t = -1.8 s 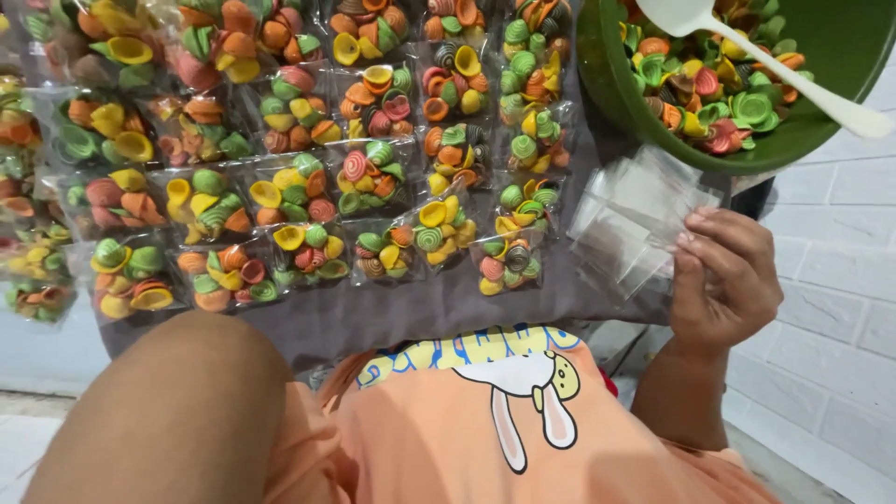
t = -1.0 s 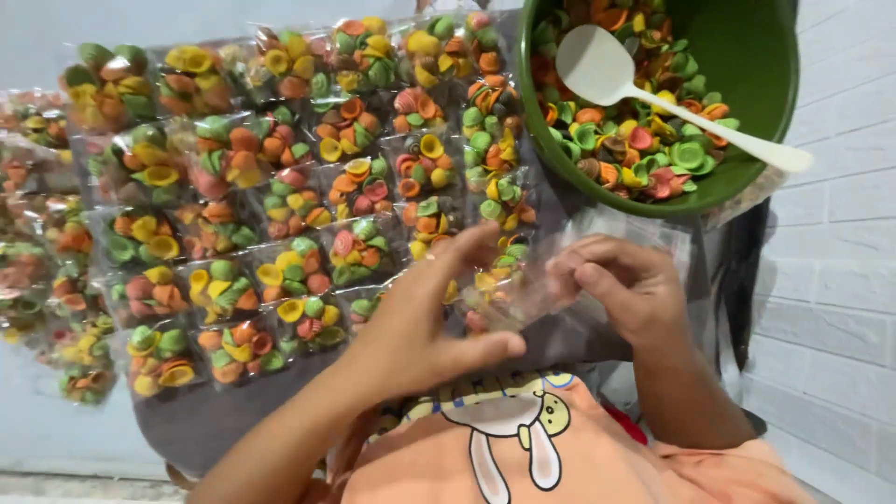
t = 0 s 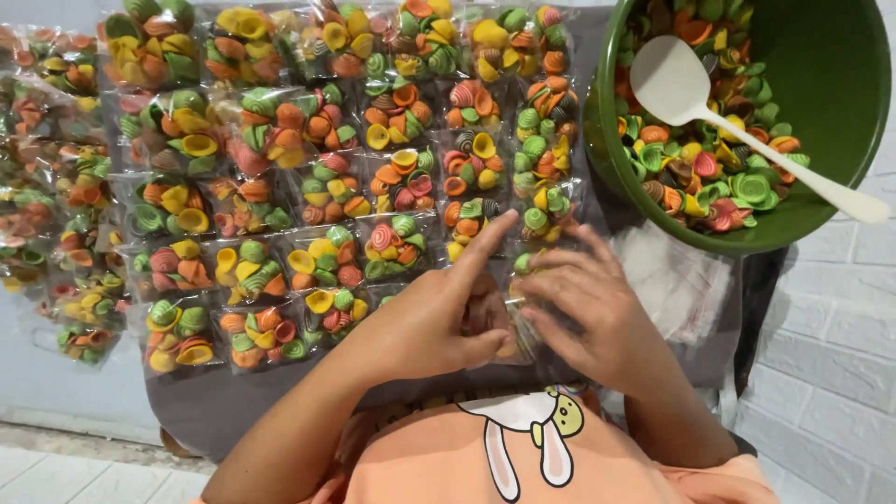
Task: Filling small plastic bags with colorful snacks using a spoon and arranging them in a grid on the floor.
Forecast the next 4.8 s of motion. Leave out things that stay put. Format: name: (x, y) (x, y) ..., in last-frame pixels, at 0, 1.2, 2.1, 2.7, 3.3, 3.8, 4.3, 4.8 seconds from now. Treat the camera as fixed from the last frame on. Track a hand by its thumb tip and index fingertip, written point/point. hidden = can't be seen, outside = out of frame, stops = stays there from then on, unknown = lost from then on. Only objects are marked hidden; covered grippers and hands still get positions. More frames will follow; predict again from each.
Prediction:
white plastic spoon: (728, 126) (728, 126) (728, 126) (728, 126) (728, 126) (728, 136) (780, 135) (719, 168)
small clear plastic bag: (512, 301) (506, 286) (531, 268) (541, 293) (536, 303) (474, 245) stops
left hand: (499, 341)/(512, 211) (507, 295)/(491, 289) (482, 264)/(488, 261) (540, 370)/(537, 239) (517, 329)/(532, 259) (453, 271)/(480, 231) (459, 265)/(480, 225) (457, 259)/(477, 219)
right hand: (527, 317)/(522, 284) (528, 308)/(534, 284) (554, 293)/(561, 260) (547, 334)/(518, 304) (567, 350)/(547, 290) (770, 169)/(776, 142) (867, 153)/(865, 137) (788, 188)/(777, 172)

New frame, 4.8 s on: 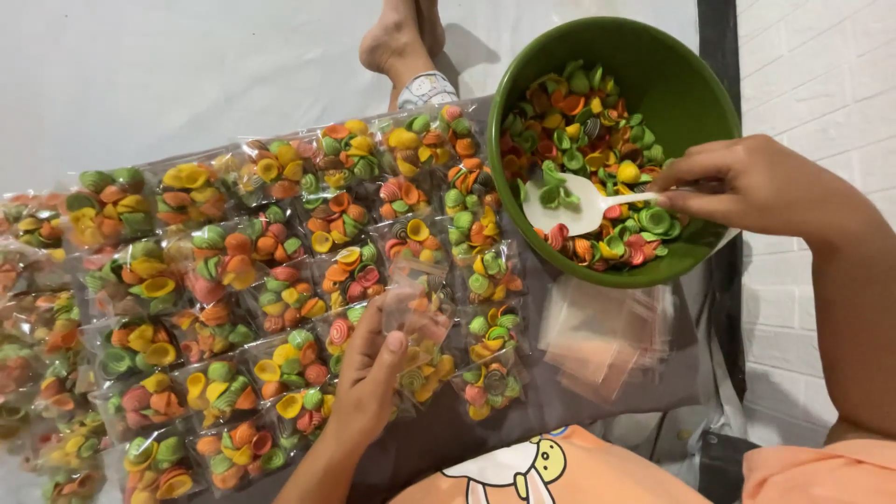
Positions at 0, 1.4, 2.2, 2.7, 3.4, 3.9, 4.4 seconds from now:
white plastic spoon: (616, 200) (524, 225) (676, 94) (618, 148) (619, 168) (642, 173) (556, 198)
small clear plastic bag: (416, 319) (425, 319) (384, 311) (391, 305) (387, 295) (406, 300) (443, 318)
left hand: (401, 334)/(415, 292) (417, 334)/(436, 284) (422, 333)/(407, 279) (425, 337)/(410, 276) (417, 326)/(404, 267) (430, 340)/(423, 273) (455, 355)/(457, 296)
right hand: (673, 206)/(662, 194) (618, 213)/(606, 205) (746, 109)/(747, 116) (670, 158)/(668, 150) (670, 181)/(669, 168) (699, 184)/(701, 171) (634, 193)/(629, 189)

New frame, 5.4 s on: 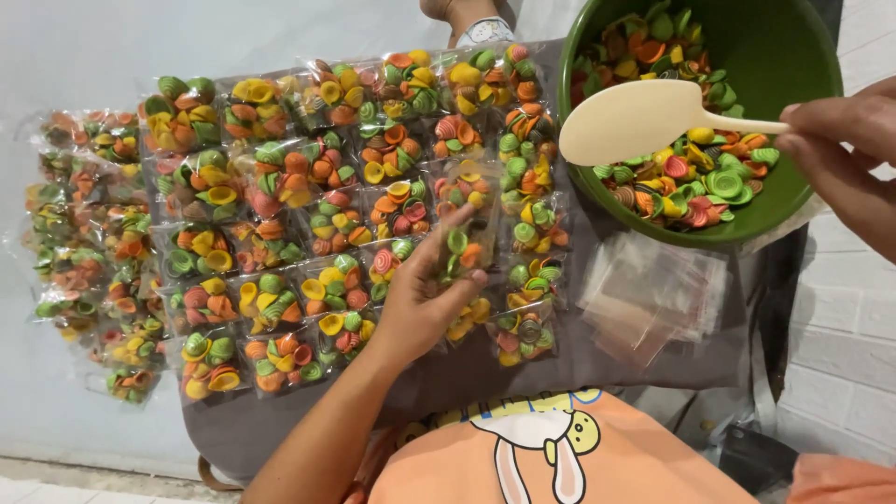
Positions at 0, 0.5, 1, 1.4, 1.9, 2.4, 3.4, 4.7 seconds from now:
white plastic spoon: (703, 119) (743, 105) (686, 132) (698, 149) (698, 149) (698, 149) (684, 138) (646, 153)
small clear plastic bag: (465, 235) (460, 249) (459, 238) (458, 240) (459, 240) (455, 241) (457, 237) (506, 269)
left hand: (479, 283)/(473, 212) (480, 280)/(481, 236) (470, 285)/(466, 217) (475, 285)/(467, 210) (477, 285)/(464, 211) (478, 283)/(467, 210) (475, 286)/(472, 213) (503, 317)/(519, 252)
right hand: (793, 140)/(796, 120) (819, 118)/(818, 131) (742, 138)/(752, 134) (743, 301)/(759, 262) unknown

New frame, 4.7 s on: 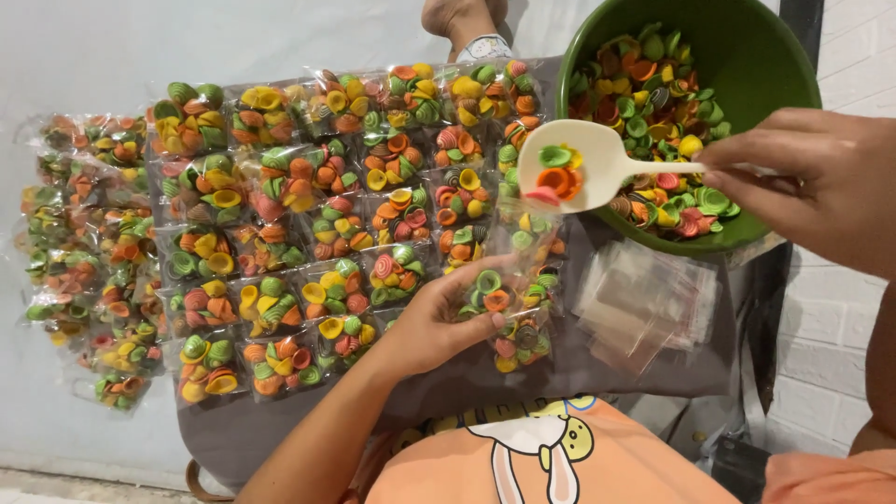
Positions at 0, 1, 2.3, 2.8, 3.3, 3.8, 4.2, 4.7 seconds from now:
white plastic spoon: (636, 167) (716, 120) (688, 125) (672, 137) (688, 122) stops
small clear plastic bag: (501, 277) (458, 234) (586, 111) (567, 144) (481, 227) (486, 225) (477, 233) (475, 240)
left hand: (499, 324)/(515, 261) (466, 262)/(477, 232) (575, 117)/(548, 115) (573, 149)/(587, 144) (483, 245)/(503, 197) (485, 276)/(460, 189) (471, 255)/(459, 212) (456, 241)/(451, 235)
right hand: (728, 174)/(715, 161) (773, 146)/(775, 128) (733, 141)/(743, 135) (713, 150)/(721, 128) (509, 254)/(500, 219) (534, 247)/(528, 248) (523, 233)/(518, 233) (518, 234)/(511, 235)

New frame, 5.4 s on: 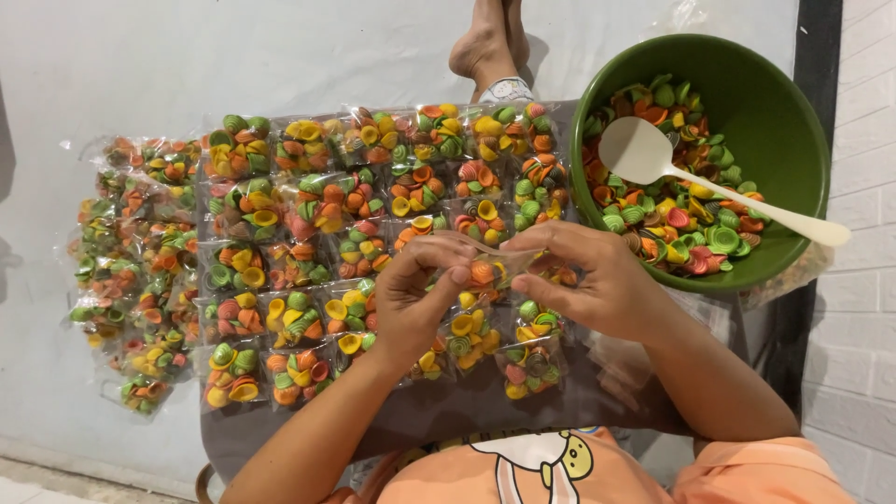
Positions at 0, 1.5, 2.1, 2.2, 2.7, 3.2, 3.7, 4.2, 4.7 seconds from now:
small clear plastic bag: (489, 270) (486, 277) (479, 297) (479, 298) (413, 270) (399, 255) (393, 299) (376, 183) (386, 176)
left hand: (468, 266)/(466, 264) (476, 271)/(475, 255) (493, 318)/(490, 257) (495, 319)/(490, 268) (453, 291)/(421, 231) (390, 303)/(372, 234) (434, 310)/(407, 276) (370, 297)/(310, 250) (369, 303)/(321, 253)
right hand: (518, 282)/(502, 247) (534, 266)/(527, 245) (543, 278)/(534, 302) (544, 272)/(529, 299) (459, 296)/(436, 281) (451, 268)/(462, 230) (449, 303)/(444, 270) (399, 190)/(411, 130) (400, 184)/(407, 151)

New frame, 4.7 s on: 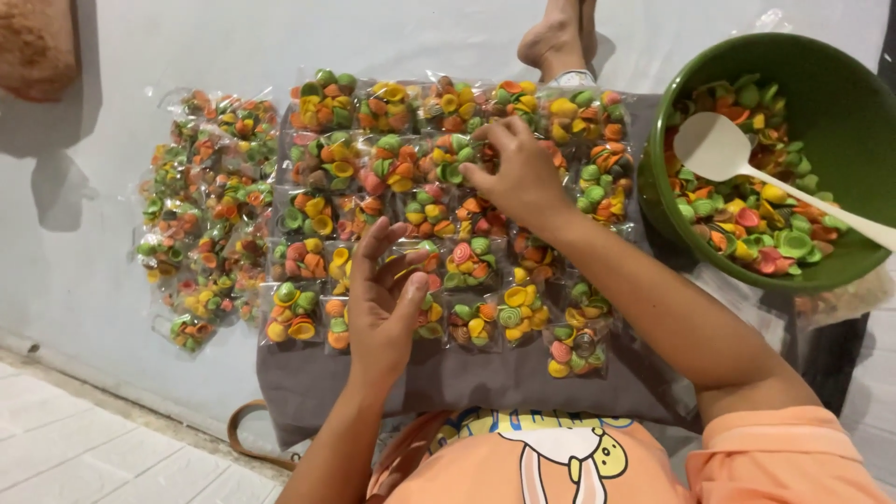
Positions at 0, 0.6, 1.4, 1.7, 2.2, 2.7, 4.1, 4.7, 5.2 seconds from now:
small clear plastic bag: (455, 158) (468, 176) stops
small clear plastic bag: hidden hidden (694, 343) (694, 343) (694, 343) (691, 342) (559, 340) (535, 305) (536, 304)
left hand: (424, 277)/(386, 222) (484, 285)/(481, 238) (528, 287)/(542, 271) (523, 284)/(535, 265) (524, 285)/(536, 268) (525, 286)/(536, 270) (561, 314)/(574, 302) (548, 302)/(547, 296) (536, 288)/(545, 273)
right hand: (463, 171)/(475, 139) (618, 362)/(616, 311) (656, 382)/(676, 337) (659, 378)/(672, 336) (655, 379)/(668, 338) (656, 382)/(667, 338) (562, 377)/(554, 357) (575, 347)/(593, 256) (685, 366)/(695, 300)

